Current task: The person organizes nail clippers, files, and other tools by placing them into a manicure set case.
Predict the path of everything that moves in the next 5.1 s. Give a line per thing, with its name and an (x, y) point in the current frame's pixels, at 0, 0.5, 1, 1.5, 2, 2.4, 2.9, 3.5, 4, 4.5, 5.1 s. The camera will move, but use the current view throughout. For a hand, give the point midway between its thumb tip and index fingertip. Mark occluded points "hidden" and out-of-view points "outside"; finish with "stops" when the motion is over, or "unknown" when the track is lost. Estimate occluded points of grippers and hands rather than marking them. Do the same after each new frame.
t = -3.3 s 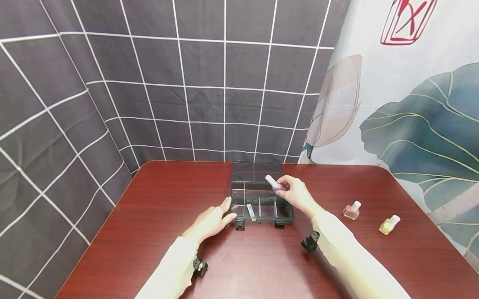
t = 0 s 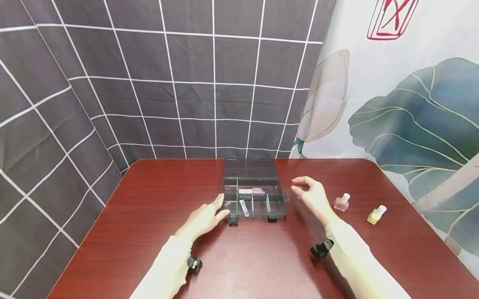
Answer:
pink nail polish bottle: (341, 203) (341, 203) (341, 203) (341, 203) (341, 202) (342, 202) (338, 196) (322, 189) (301, 181) (278, 177) (266, 176)
right hand: (295, 185) (311, 195) (331, 203) (352, 205) (349, 203) (344, 206) (339, 195) (322, 188) (302, 182) (279, 178) (267, 178)

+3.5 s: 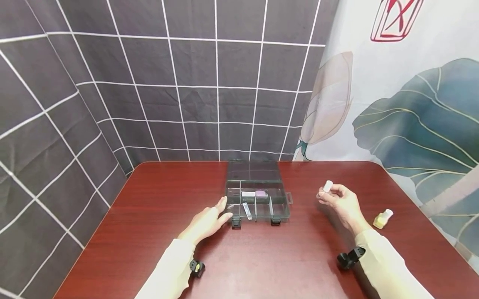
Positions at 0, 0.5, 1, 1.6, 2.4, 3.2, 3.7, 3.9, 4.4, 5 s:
pink nail polish bottle: (325, 192) (304, 184) (281, 180) (269, 179) (256, 186) (250, 188) stops
right hand: (326, 191) (305, 184) (282, 181) (270, 180) (260, 187) (260, 185) (274, 184) (279, 185) (297, 190) (310, 198)

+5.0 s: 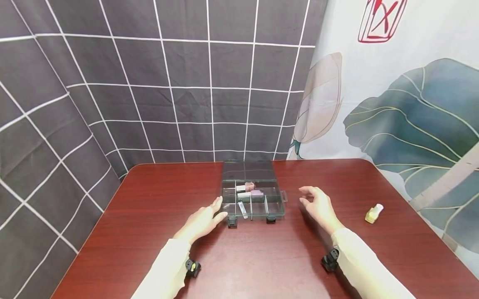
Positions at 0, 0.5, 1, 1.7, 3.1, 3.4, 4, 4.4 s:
yellow nail polish bottle: (373, 213) (373, 213) (373, 213) (375, 212) (373, 209) (366, 206) (342, 195) (328, 188)
right hand: (304, 195) (323, 199) (342, 205) (375, 213) (378, 213) (372, 208) (348, 197) (333, 189)

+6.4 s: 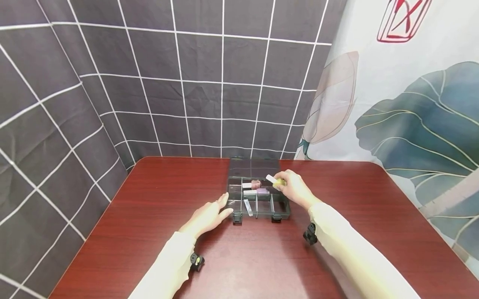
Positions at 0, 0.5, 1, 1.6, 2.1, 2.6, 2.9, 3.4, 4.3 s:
left hand: (232, 203) (233, 202) (233, 203) (222, 172) (223, 168) (226, 167) (225, 162) (226, 150) (229, 173)
right hand: (278, 184) (278, 188) (279, 183) (290, 175) (290, 171) (287, 168) (288, 166) (290, 156) (297, 184)

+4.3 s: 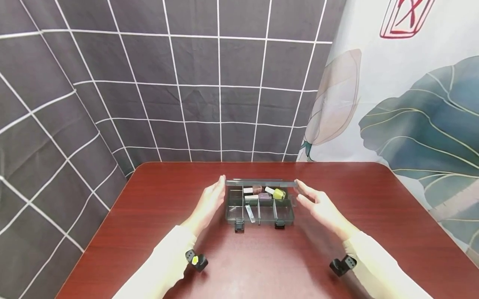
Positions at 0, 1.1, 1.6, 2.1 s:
left hand: (229, 179) (231, 212) (236, 216) (239, 213)
right hand: (300, 188) (294, 218) (289, 214) (287, 214)

